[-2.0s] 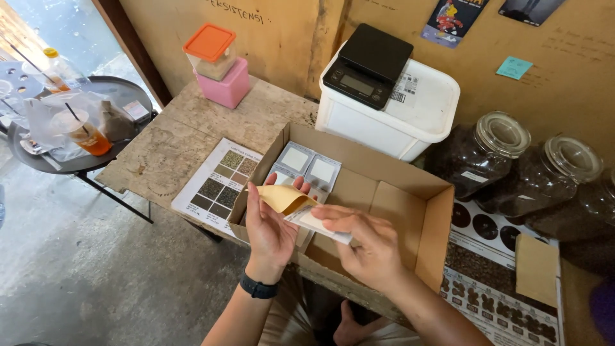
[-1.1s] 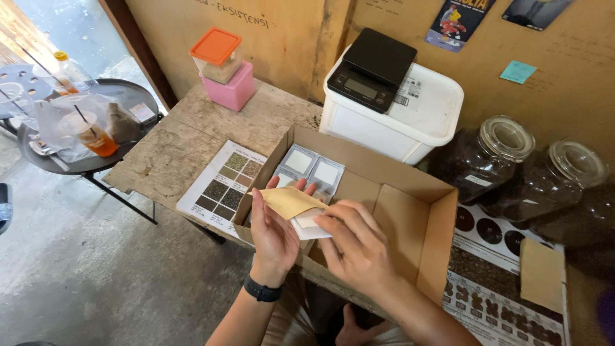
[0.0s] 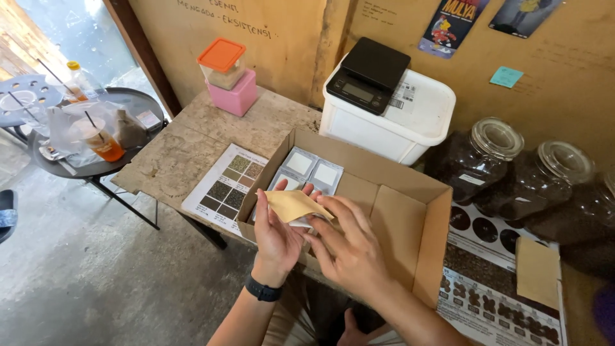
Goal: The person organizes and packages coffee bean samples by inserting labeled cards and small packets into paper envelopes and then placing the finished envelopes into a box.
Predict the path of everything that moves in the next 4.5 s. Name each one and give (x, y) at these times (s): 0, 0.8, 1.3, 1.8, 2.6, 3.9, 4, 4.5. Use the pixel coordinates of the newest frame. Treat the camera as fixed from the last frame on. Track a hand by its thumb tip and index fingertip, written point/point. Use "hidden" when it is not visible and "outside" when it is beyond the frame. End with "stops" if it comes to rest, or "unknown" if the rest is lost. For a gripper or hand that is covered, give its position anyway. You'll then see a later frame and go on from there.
kraft paper envelope: (296, 206) (368, 233) (469, 318) outside outside outside outside hidden
kraft paper envelope: (537, 272) (537, 272) (537, 272) (537, 272) (537, 272) (537, 272) (537, 272) (539, 258)
left hand: (260, 192)/(288, 181) (346, 240)/(350, 227) (423, 325)/(418, 306) outside outside (293, 236)/(296, 237) (296, 212)/(301, 208) (361, 241)/(364, 229)
right hand: (309, 232)/(311, 218) (397, 246)/(389, 236) (480, 336)/(469, 317) outside outside outside outside (520, 267)/(537, 276)

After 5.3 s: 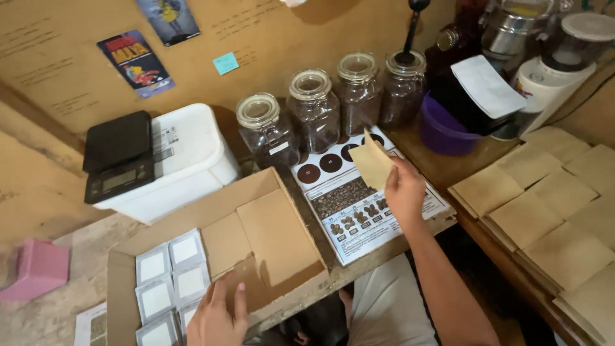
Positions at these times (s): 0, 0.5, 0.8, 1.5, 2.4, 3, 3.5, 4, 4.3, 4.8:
kraft paper envelope: (377, 161) (289, 245) (240, 292) (215, 261) (203, 274) (200, 261) (191, 273) (196, 276) (208, 273) (174, 311)
left hand: (240, 287)/(234, 274) (222, 306)/(228, 281) (196, 305)/(203, 297) (206, 283)/(198, 282) (212, 286)/(211, 289) (205, 283)/(207, 282) (205, 283)/(208, 282) (194, 294)/(199, 294) (196, 306)/(201, 305) (119, 336)/(123, 303)
right hand: (396, 167)/(390, 159) (310, 236)/(305, 216) (257, 278)/(240, 259) (238, 270)/(236, 268) (228, 283)/(221, 275) (238, 287)/(222, 278) (240, 289)/(227, 277) (243, 292)/(227, 272) (232, 290)/(235, 288) (210, 320)/(208, 327)

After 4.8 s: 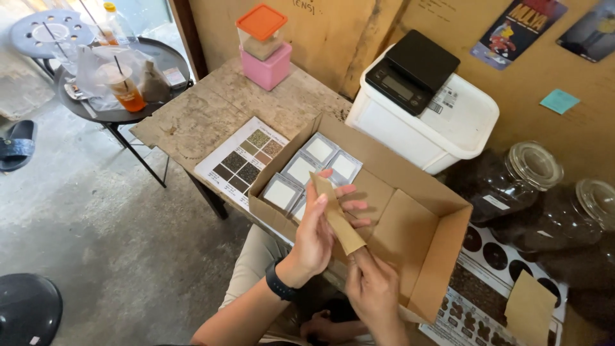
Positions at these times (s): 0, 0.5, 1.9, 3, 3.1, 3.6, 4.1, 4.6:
kraft paper envelope: (336, 213) (342, 224) (268, 192) (300, 191) (306, 192) (332, 201) (337, 208) (358, 227)
white drip coffee sachet: (301, 210) (301, 210) (314, 218) (348, 214) (353, 215) (370, 222) (365, 231) (356, 250)
left hand: (325, 195)/(333, 173) (328, 209)/(331, 186) (233, 181)/(248, 167) (267, 183)/(277, 166) (274, 185)/(282, 166) (306, 198)/(303, 170) (305, 195)/(316, 177) (320, 198)/(339, 190)
right hand: (355, 255)/(347, 255) (334, 255)/(336, 234) (329, 216)/(329, 213) (368, 224)/(366, 214) (376, 226)/(372, 216) (392, 237)/(383, 227) (392, 249)/(396, 235) (364, 263)/(377, 245)

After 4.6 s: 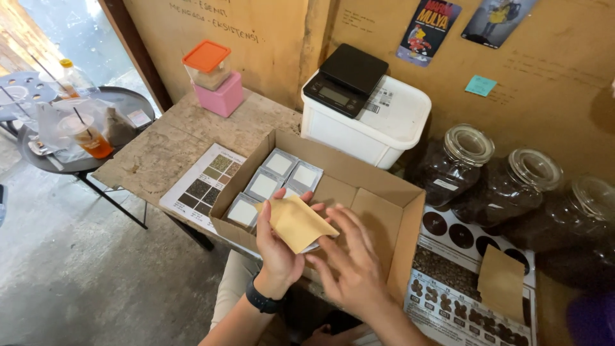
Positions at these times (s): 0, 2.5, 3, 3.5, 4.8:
kraft paper envelope: (299, 222) outside outside outside hidden
right hand: (310, 254)/(317, 235) outside outside outside (528, 295)/(517, 296)

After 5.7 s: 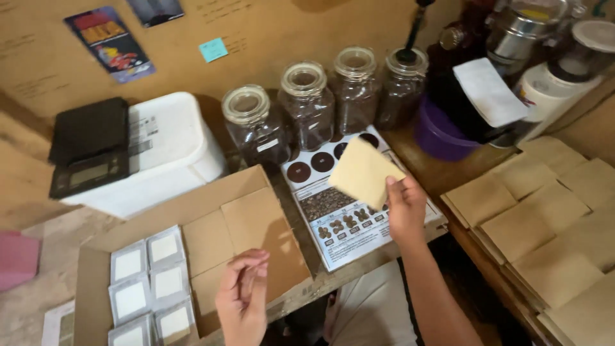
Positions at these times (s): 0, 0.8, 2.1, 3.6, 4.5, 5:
kraft paper envelope: (365, 173) (200, 291) outside outside outside outside
left hand: (261, 271)/(263, 261) (190, 315)/(172, 316) outside outside outside outside
right hand: (390, 178)/(383, 176) (243, 291)/(240, 281) (189, 344)/outside outside (165, 303)/(161, 291) (179, 287)/(161, 292)

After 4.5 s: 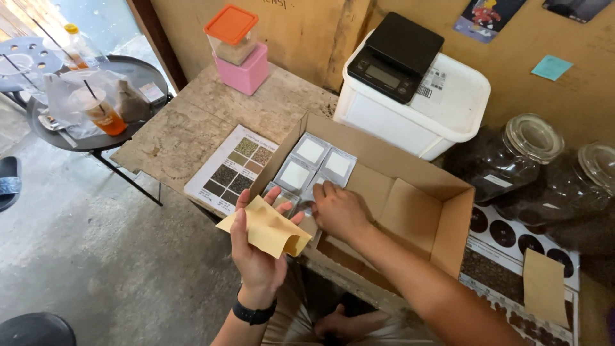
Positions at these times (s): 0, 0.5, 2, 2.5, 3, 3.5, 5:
kraft paper envelope: (266, 228) (268, 230) (285, 225) (301, 224) (332, 230) (344, 238) outside
white drip coffee sachet: (318, 187) (321, 189) (330, 244) (341, 250) (339, 248) hidden hidden
left hand: (240, 212)/(251, 192) (240, 213)/(252, 196) (254, 214)/(265, 198) (275, 210)/(282, 195) (294, 206)/(314, 203) (304, 216)/(335, 206) unknown
right hand: (315, 205)/(318, 194) (333, 205)/(319, 195) (360, 261)/(351, 259) (356, 261)/(350, 250) (350, 269)/(350, 242) (365, 261)/(359, 231) outside

